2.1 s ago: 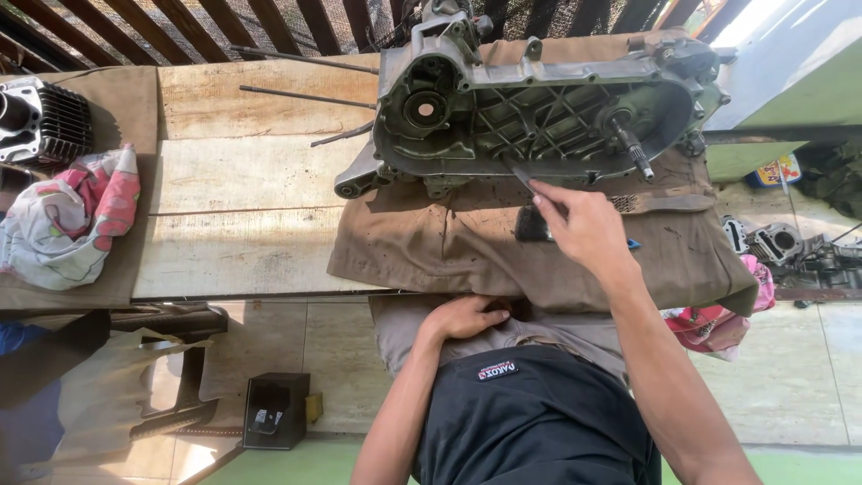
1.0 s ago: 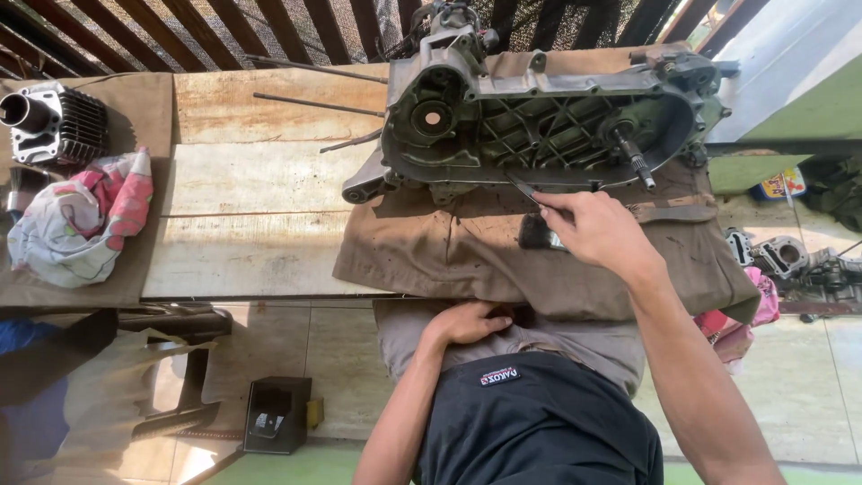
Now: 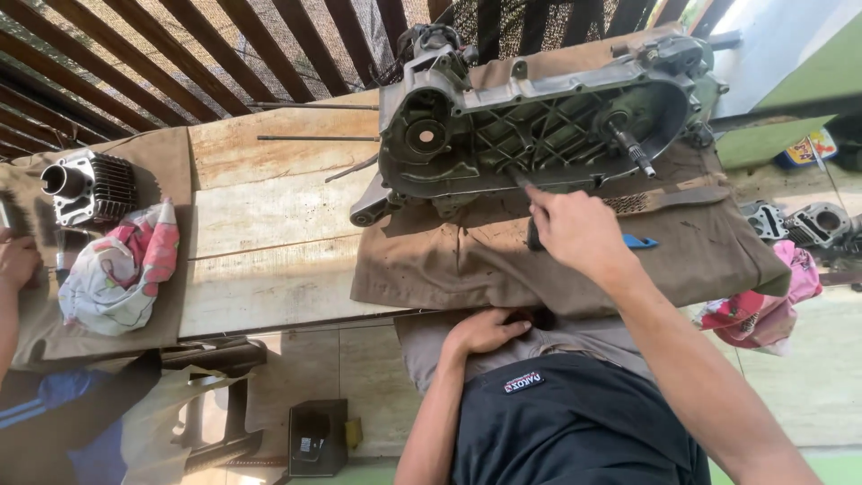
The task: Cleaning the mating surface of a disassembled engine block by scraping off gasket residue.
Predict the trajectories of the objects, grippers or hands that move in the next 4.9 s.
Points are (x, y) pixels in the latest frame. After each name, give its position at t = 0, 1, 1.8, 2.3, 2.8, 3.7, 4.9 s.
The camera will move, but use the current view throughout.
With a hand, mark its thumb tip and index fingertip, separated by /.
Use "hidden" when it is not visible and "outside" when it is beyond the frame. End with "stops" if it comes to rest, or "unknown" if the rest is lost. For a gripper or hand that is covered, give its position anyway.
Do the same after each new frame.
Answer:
small knife with wooden handle: (531, 190) (534, 193) (534, 201) (543, 205) (535, 206) (538, 199) (526, 200)
right hand: (537, 211)/(526, 201) (535, 206)/(524, 197) (536, 219)/(525, 205) (554, 228)/(542, 215) (544, 234)/(533, 212) (545, 226)/(537, 197) (532, 221)/(519, 193)

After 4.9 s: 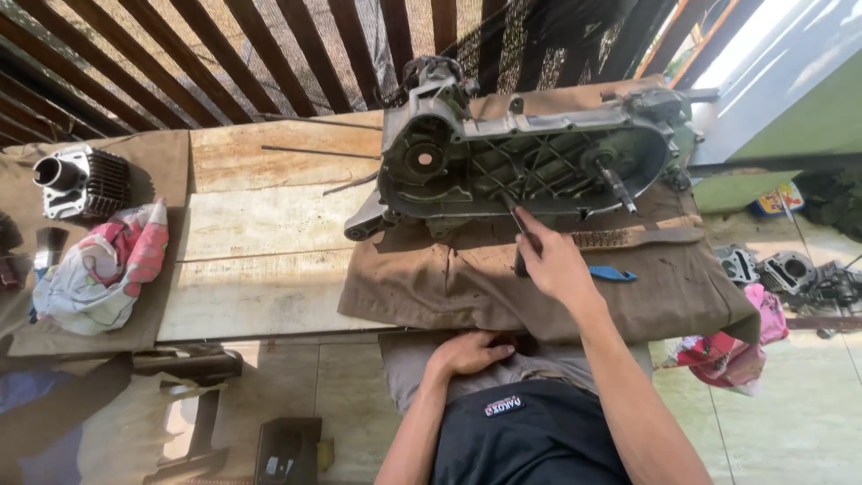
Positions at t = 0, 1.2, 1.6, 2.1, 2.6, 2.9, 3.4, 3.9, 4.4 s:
small knife with wooden handle: (520, 221) (561, 192) (564, 194) (560, 198) (561, 202) (560, 191) stops
right hand: (524, 242)/(513, 214) (570, 196)/(564, 194) (566, 197)/(563, 195) (566, 201)/(564, 198) (567, 202)/(565, 198) (571, 199)/(569, 193) (572, 189)/(569, 192) stops

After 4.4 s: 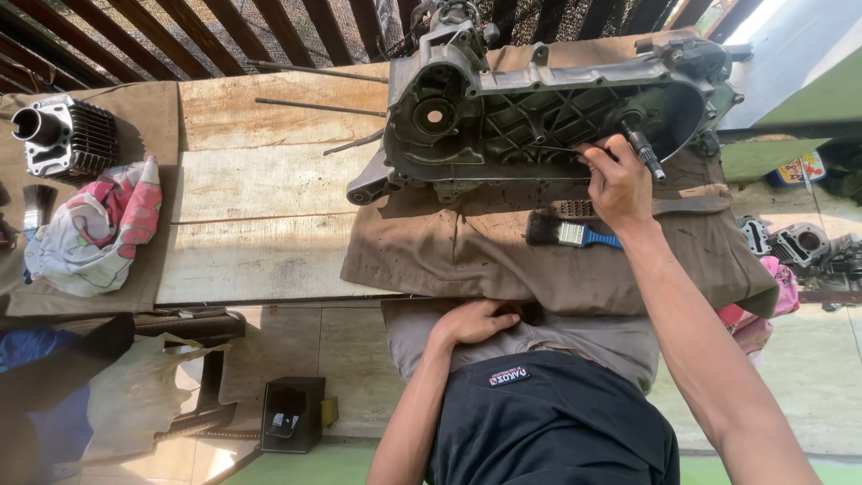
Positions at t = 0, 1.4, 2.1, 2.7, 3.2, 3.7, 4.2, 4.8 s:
small knife with wooden handle: (576, 152) (558, 163) (557, 177) (552, 170) (557, 152) (565, 151) (553, 163) (548, 182)
right hand: (586, 150)/(584, 161) (578, 169)/(560, 158) (583, 189)/(564, 179) (570, 178)/(557, 170) (570, 159)/(565, 161) (584, 163)/(575, 157) (572, 171)/(558, 171) (561, 194)/(548, 188)

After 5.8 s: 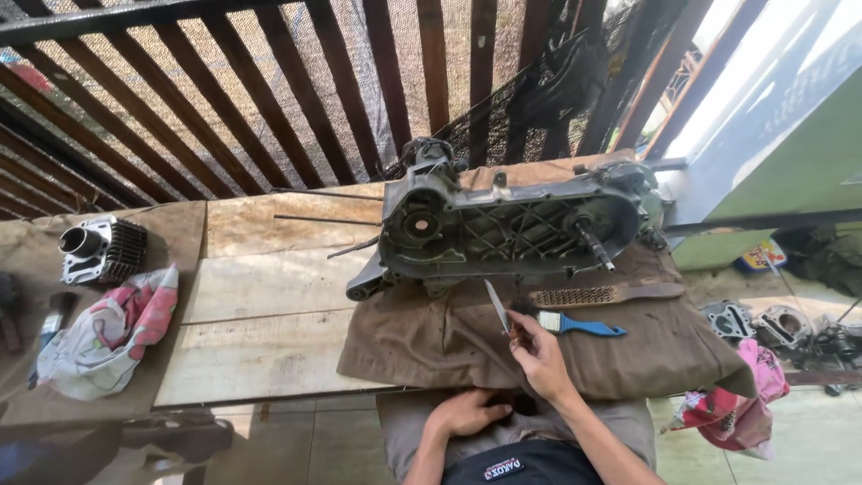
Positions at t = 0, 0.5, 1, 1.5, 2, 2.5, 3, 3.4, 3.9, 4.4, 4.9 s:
small knife with wooden handle: (506, 321) (560, 300) (532, 303) (532, 297) (558, 295) (549, 298) (494, 299) (476, 306) (477, 311) (488, 298) (520, 296)
left hand: (502, 411)/(506, 397) (506, 416)/(511, 404) (515, 421)/(520, 405) (518, 420)/(519, 415) (560, 410)/(547, 417) (544, 340)/(541, 323) (508, 326)/(505, 318) (489, 320)/(481, 315) (493, 322)/(489, 311) (495, 321)/(504, 316) (493, 325)/(503, 316)
right hand: (514, 348)/(506, 316) (558, 323)/(567, 308) (539, 328)/(535, 302) (540, 326)/(536, 305) (545, 327)/(546, 301) (539, 336)/(538, 306) (506, 340)/(515, 302) (501, 343)/(502, 319) (499, 344)/(501, 324) (513, 328)/(503, 326) (541, 323)/(548, 316)

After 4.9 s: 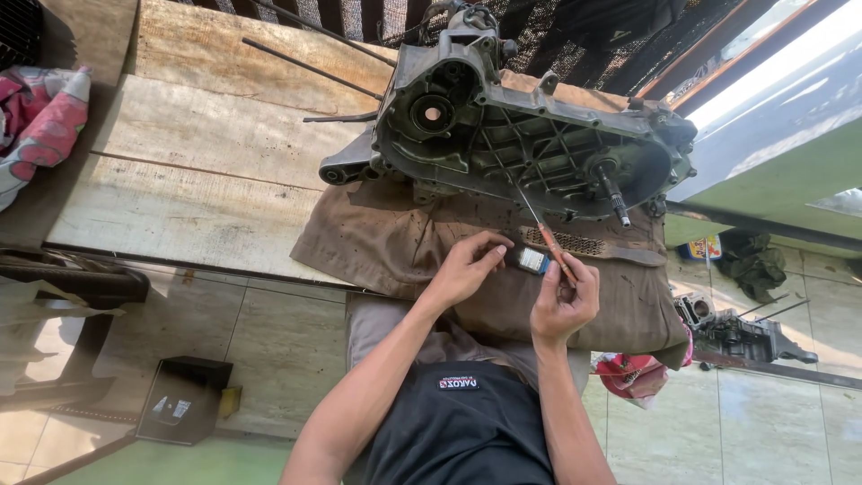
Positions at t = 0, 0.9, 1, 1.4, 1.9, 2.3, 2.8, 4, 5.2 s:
small knife with wooden handle: (541, 228) (524, 219) (528, 223) (509, 218) (500, 223) (522, 201) (518, 196) (505, 207) (522, 202)
left hand: (500, 250)/(513, 244) (499, 248)/(511, 242) (499, 247)/(509, 240) (490, 250)/(511, 238) (456, 231)/(470, 259) (174, 182)/(161, 179) (457, 209)/(481, 213) (483, 223)/(503, 226) (472, 217)/(497, 230)
right hand: (555, 262)/(565, 256) (525, 240)/(530, 225) (532, 249)/(537, 234) (491, 250)/(486, 244) (465, 223)/(467, 231) (502, 192)/(494, 227) (478, 239)/(487, 253) (470, 230)/(474, 246) (509, 235)/(501, 251)

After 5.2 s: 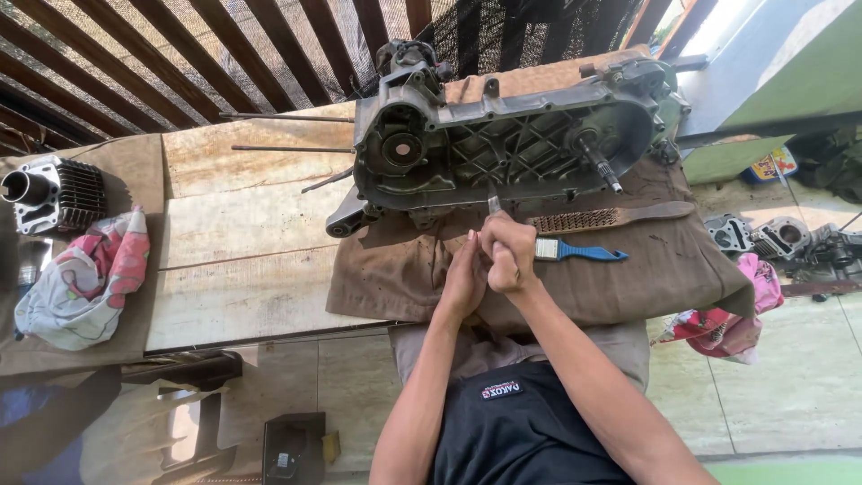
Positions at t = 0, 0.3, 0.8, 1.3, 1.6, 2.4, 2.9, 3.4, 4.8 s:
small knife with wooden handle: (496, 210) (522, 209) (522, 215) (495, 213) (518, 215) (513, 214) (498, 212) (501, 212) (517, 215)
right hand: (493, 244)/(492, 261) (550, 210)/(551, 223) (552, 225)/(548, 237) (499, 247)/(497, 267) (534, 222)/(531, 238) (521, 224)/(517, 238) (516, 241)/(511, 255) (541, 223)/(540, 234) (532, 223)/(530, 238)

